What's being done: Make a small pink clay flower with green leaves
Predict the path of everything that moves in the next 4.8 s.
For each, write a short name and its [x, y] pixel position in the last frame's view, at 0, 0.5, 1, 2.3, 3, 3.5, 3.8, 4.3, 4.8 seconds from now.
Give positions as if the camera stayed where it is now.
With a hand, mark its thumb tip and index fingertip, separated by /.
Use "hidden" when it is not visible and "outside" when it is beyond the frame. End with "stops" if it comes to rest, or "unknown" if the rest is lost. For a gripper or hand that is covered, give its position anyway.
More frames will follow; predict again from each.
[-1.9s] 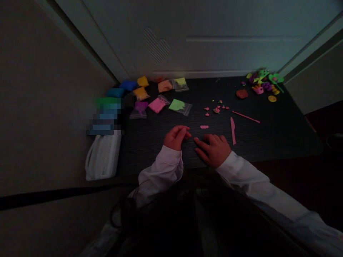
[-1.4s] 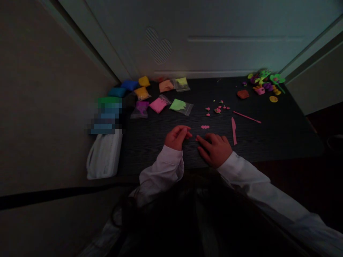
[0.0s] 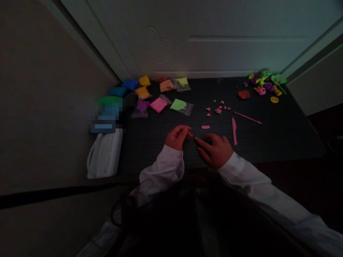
right hand: [201, 150]/[197, 139] [201, 149]/[197, 139] [203, 146]/[200, 138] [198, 141]/[200, 139] stops

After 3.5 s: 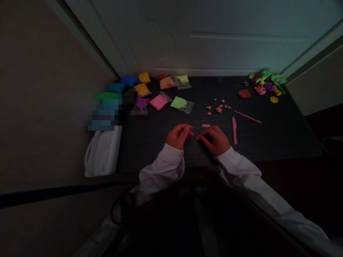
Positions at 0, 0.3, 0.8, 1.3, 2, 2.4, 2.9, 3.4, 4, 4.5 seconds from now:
small pink clay petal: [197, 138] [197, 138] [197, 138] [198, 137] [197, 138] [197, 138] [200, 136] [199, 132] stops
left hand: [190, 127]/[193, 128] [190, 127]/[193, 128] [190, 127]/[193, 128] [190, 127]/[193, 128] [190, 127]/[193, 128] [190, 127]/[193, 128] [190, 127]/[193, 128] [193, 130]/[193, 127] [196, 132]/[192, 126] [198, 135]/[193, 126]

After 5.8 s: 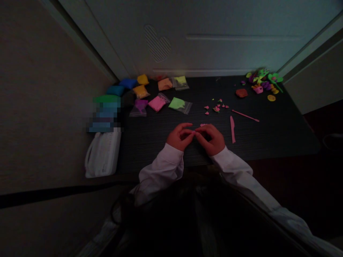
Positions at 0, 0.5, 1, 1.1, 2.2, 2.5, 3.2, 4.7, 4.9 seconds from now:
small pink clay petal: [195, 132] [195, 132] [196, 131] [196, 132] [212, 124] [209, 124] [208, 125] [199, 133] [198, 133]
scalloped pink clay strip: [203, 125] [203, 125] [203, 125] [203, 125] [203, 125] [203, 125] [203, 125] [196, 134] [196, 134]
right hand: [198, 134]/[196, 132] [199, 133]/[197, 131] [200, 133]/[198, 132] [199, 133]/[198, 132] [214, 124]/[215, 125] [211, 123]/[212, 124] [210, 123]/[213, 125] [202, 133]/[201, 135] [201, 133]/[200, 134]

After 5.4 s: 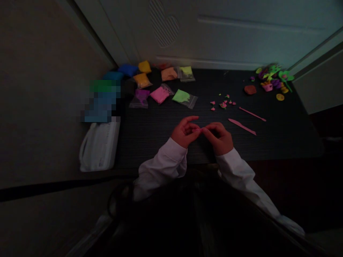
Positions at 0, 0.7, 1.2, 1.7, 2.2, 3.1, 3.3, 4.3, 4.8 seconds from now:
small pink clay petal: [202, 129] [203, 129] [203, 129] [203, 130] [202, 129] [206, 124] [207, 124] [197, 115] [201, 114]
scalloped pink clay strip: [200, 129] [200, 129] [200, 129] [196, 121] [196, 121] [196, 125] [196, 125] [189, 116] [195, 122]
left hand: [202, 132]/[198, 119] [203, 132]/[199, 119] [202, 130]/[197, 119] [186, 119]/[190, 113] [190, 122]/[190, 113] [199, 127]/[193, 119] [199, 127]/[191, 117] [189, 119]/[184, 113] [197, 127]/[189, 114]
right hand: [204, 131]/[205, 131] [205, 130]/[205, 131] [206, 131]/[206, 131] [205, 130]/[205, 130] [207, 130]/[204, 130] [210, 126]/[208, 124] [209, 126]/[208, 125] [192, 123]/[199, 117] [199, 127]/[202, 115]

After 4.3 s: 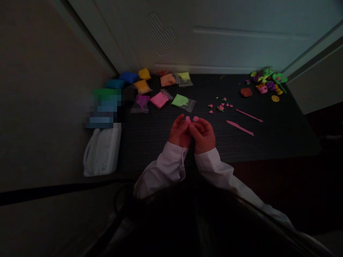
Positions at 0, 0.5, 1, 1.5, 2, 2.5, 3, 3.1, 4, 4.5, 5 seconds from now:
small pink clay petal: [196, 119] [199, 118] [199, 118] [198, 118] [199, 119] [200, 126] [197, 128] [196, 128] [195, 129] hidden hidden
scalloped pink clay strip: [188, 120] [194, 125] [193, 127] [194, 128] [194, 129] [193, 127] [193, 128] [192, 128] [193, 129] [194, 131] [198, 137]
left hand: [188, 123]/[183, 117] [196, 130]/[188, 117] [196, 130]/[188, 119] [197, 132]/[189, 119] [198, 131]/[190, 120] [194, 129]/[187, 119] [194, 129]/[187, 120] [194, 129]/[187, 120] [197, 132]/[190, 120] [196, 134]/[192, 122] [199, 140]/[207, 122]
right hand: [191, 126]/[197, 120] [197, 130]/[200, 118] [197, 131]/[199, 118] [198, 131]/[199, 119] [199, 131]/[199, 119] [201, 129]/[201, 127] [198, 131]/[198, 129] [198, 131]/[198, 129] [198, 130]/[199, 128] [211, 127]/[210, 124] [215, 127]/[213, 125]

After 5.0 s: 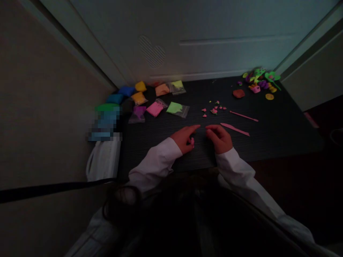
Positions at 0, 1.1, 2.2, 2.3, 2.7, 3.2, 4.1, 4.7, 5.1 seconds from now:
left hand: [193, 145]/[200, 126] [184, 152]/[191, 146] [186, 149]/[191, 142] [186, 149]/[192, 141] [190, 149]/[192, 140] [191, 152]/[193, 141] [184, 144]/[185, 139] [181, 140]/[180, 138] [182, 140]/[181, 139]
right hand: [208, 131]/[206, 129] [200, 150]/[191, 144] [201, 148]/[192, 139] [201, 147]/[193, 137] [200, 145]/[193, 136] [203, 147]/[196, 141] [204, 137]/[201, 134] [210, 137]/[206, 133] [210, 135]/[207, 131]

